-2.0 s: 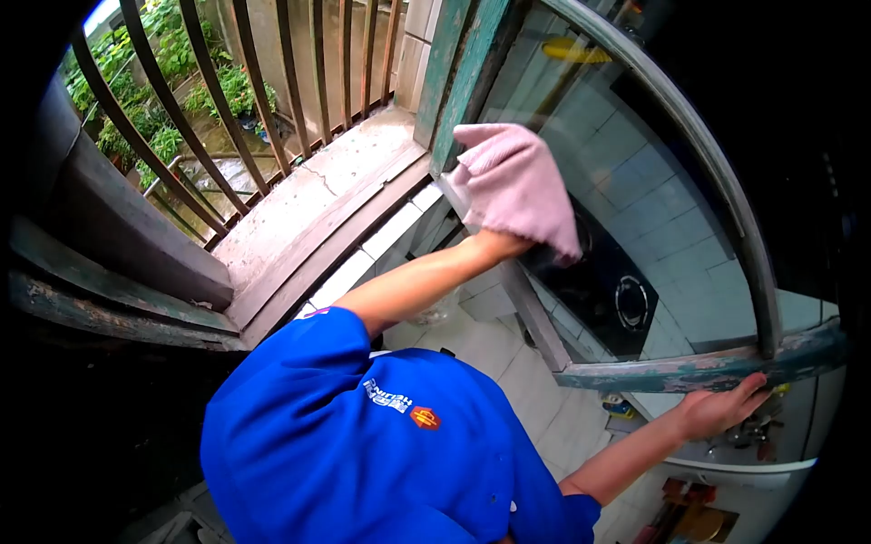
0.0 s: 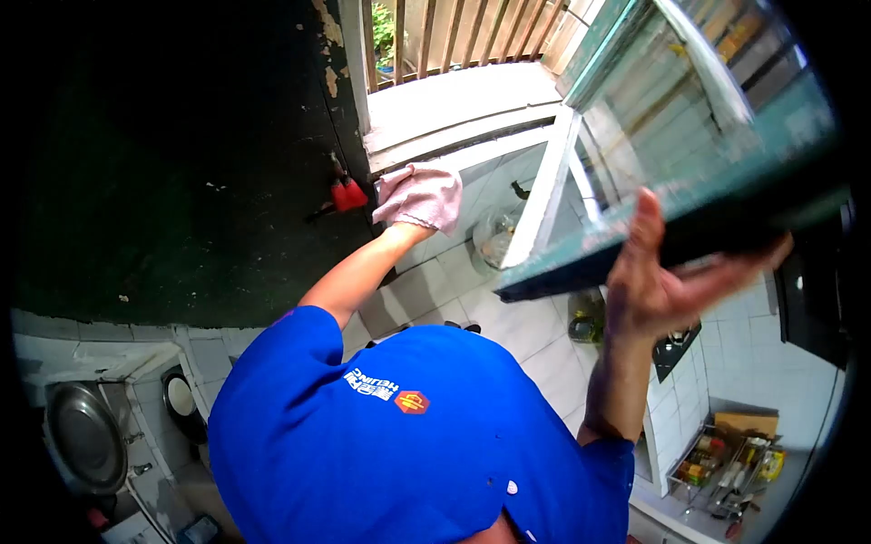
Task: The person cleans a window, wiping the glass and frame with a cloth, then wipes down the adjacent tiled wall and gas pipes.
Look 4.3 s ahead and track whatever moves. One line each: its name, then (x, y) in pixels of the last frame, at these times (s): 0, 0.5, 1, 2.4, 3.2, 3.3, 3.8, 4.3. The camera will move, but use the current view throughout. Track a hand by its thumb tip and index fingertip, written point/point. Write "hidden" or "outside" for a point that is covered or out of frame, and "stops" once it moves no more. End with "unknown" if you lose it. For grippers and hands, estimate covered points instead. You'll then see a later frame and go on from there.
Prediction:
pink cleaning cloth: (419, 197) (393, 207) (403, 225) (457, 221) (565, 181) (586, 164) (607, 80) hidden
green-framed glass window sash: (680, 122) (535, 73) outside stops
left hand: (426, 187)/(420, 186) (431, 206)/(429, 195) (426, 230)/(423, 204) (472, 230)/(475, 216) (562, 225)/(563, 194) (562, 208)/(567, 183) (513, 184)/(513, 163) (499, 132)/(517, 99)
right hand: (639, 204)/(772, 236) (443, 140)/(534, 65) (474, 245)/(480, 231) (457, 237)/(447, 237) (556, 178)/(556, 170) (566, 165)/(567, 157) (563, 73)/(570, 62) unknown

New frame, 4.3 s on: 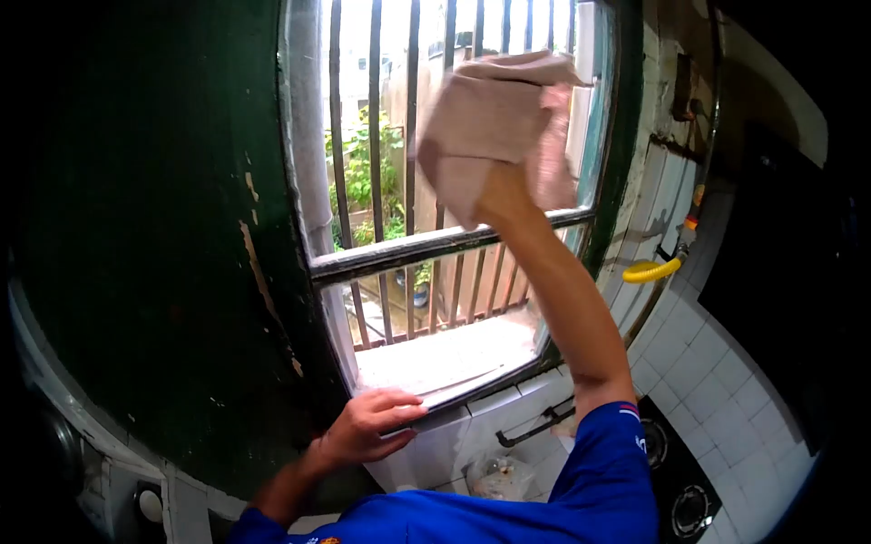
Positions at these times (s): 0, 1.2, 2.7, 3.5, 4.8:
pink cleaning cloth: (493, 129) (390, 40) (554, 105) (420, 239) (407, 331)
left hand: (412, 433)/(424, 410) (482, 185)/(505, 143) (443, 219)/(452, 177) (396, 321)/(403, 285) (455, 399)/(469, 386)
right hand: (451, 156)/(453, 122) (401, 41)/(409, 15) (494, 106)/(508, 95) (372, 305)/(360, 228) (395, 349)/(375, 309)

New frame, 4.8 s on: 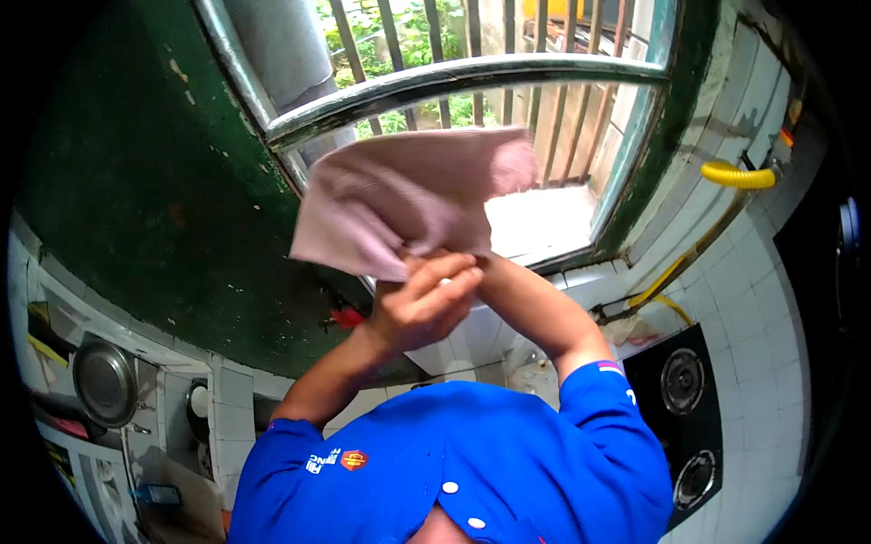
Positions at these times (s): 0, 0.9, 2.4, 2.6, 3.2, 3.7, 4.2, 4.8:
pink cleaning cloth: (401, 197) (535, 216) (500, 310) (552, 297) (603, 281) (608, 284) (551, 300) (428, 329)
left hand: (458, 290)/(474, 276) (495, 297)/(507, 287) (466, 358)/(479, 325) (494, 356)/(512, 326) (514, 362)/(529, 343) (541, 352)/(552, 331) (503, 358)/(509, 337) (401, 361)/(397, 355)
right hand: (383, 221)/(363, 171) (483, 236)/(487, 213) (481, 317)/(478, 307) (523, 304)/(524, 294) (582, 282)/(583, 275) (593, 285)/(593, 276) (521, 319)/(521, 308) (416, 348)/(408, 330)

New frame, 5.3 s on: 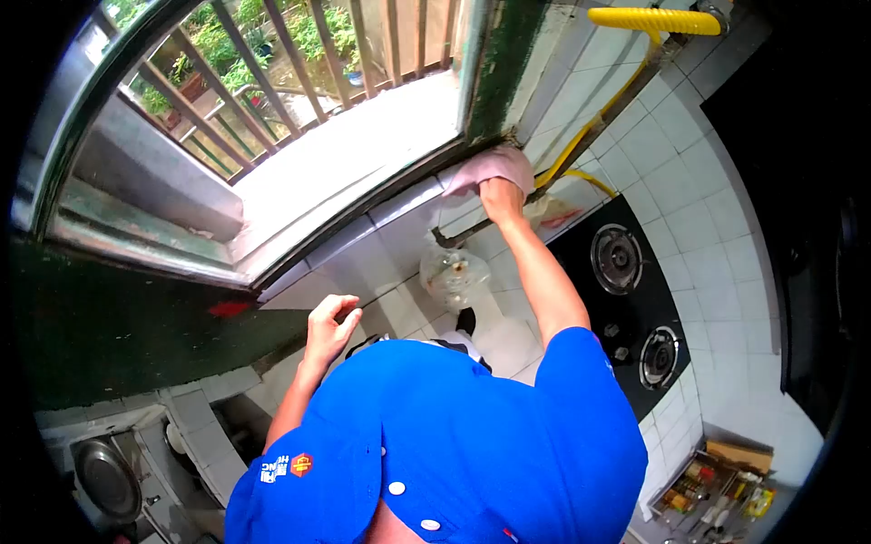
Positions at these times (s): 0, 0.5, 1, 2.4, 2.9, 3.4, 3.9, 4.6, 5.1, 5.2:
pink cleaning cloth: (493, 169) (511, 162) (509, 167) (569, 77) (558, 80) (524, 144) (554, 86) (569, 53) outside outside
yellow corrugated gas hose: (651, 20) (651, 20) (651, 20) (651, 20) (651, 20) (651, 20) (647, 46) (672, 88) stops
left hand: (357, 311)/(354, 301) (446, 270)/(444, 259) (500, 214)/(511, 184) (582, 111)/(574, 87) (583, 107)/(584, 96) (546, 150)/(548, 151) (591, 111)/(595, 95) (604, 98)/(616, 79) outside outside
right hand: (479, 182)/(479, 175) (506, 167)/(506, 158) (506, 182)/(509, 185) (557, 102)/(559, 82) (566, 115)/(562, 105) (553, 158)/(546, 149) (579, 41)/(607, 13) (601, 81)/(616, 63) (611, 86)/(620, 67) (613, 88)/(620, 69)

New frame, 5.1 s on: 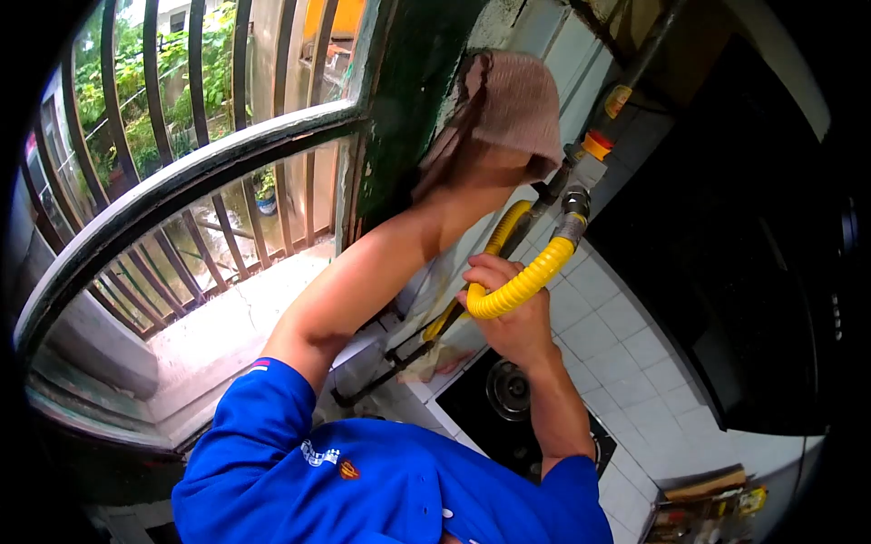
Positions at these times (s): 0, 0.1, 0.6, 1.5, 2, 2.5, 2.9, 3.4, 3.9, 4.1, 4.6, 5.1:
pink cleaning cloth: (501, 112) (502, 110) (501, 108) (503, 100) (504, 108) (498, 127) (438, 248) (407, 322) (408, 322) (416, 310) (433, 297) (441, 280)
yellow corrugated gas hose: (517, 290) (519, 289) (514, 282) (512, 280) (512, 282) (513, 286) (516, 291) (511, 291) (475, 254) stops
left hand: (528, 162)/(529, 116) (530, 158)/(531, 118) (538, 125)/(538, 116) (528, 133)/(533, 118) (535, 140)/(543, 126) (521, 172)/(533, 150) (463, 268)/(474, 252) (426, 341)/(428, 330) (431, 332)/(425, 334) (436, 332)/(434, 340) (441, 330)/(444, 311) (424, 335)/(434, 327)
right hand: (466, 294)/(472, 278) (468, 296)/(474, 279) (467, 299)/(467, 275) (462, 295)/(465, 268) (463, 298)/(464, 272) (464, 301)/(464, 277) (467, 301)/(469, 279) (460, 297)/(463, 272) (444, 337)/(452, 321) (422, 345)/(418, 338) (436, 294)/(446, 278) (419, 274)/(461, 246)

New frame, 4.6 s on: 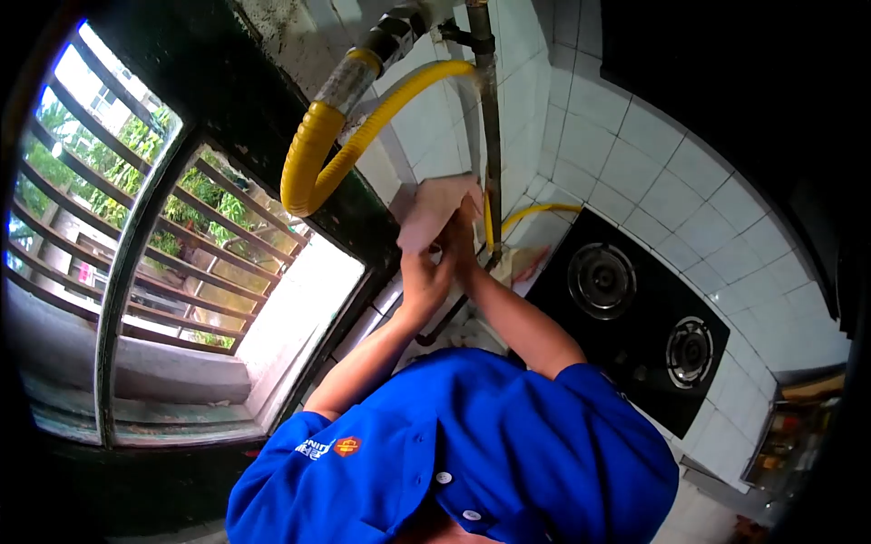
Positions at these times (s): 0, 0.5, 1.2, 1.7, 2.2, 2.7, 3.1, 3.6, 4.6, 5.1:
pink cleaning cloth: (435, 211) (433, 190) (442, 183) (451, 229) (451, 247) (450, 249) (450, 245) (449, 262) (507, 23) outside
left hand: (450, 244)/(444, 223) (423, 258)/(427, 246) (417, 244)/(423, 236) (416, 252)/(423, 244) (423, 261)/(430, 256) (428, 270)/(433, 266) (430, 279)/(436, 273) (421, 275)/(428, 269) (451, 154)/(456, 145) (454, 157)/(460, 148)
right hand: (440, 206)/(454, 184) (406, 193)/(440, 145) (412, 202)/(435, 151) (425, 223)/(434, 191) (435, 240)/(443, 221) (421, 245)/(439, 246) (419, 246)/(432, 230) (429, 270)/(433, 266) (464, 41)/outside outside

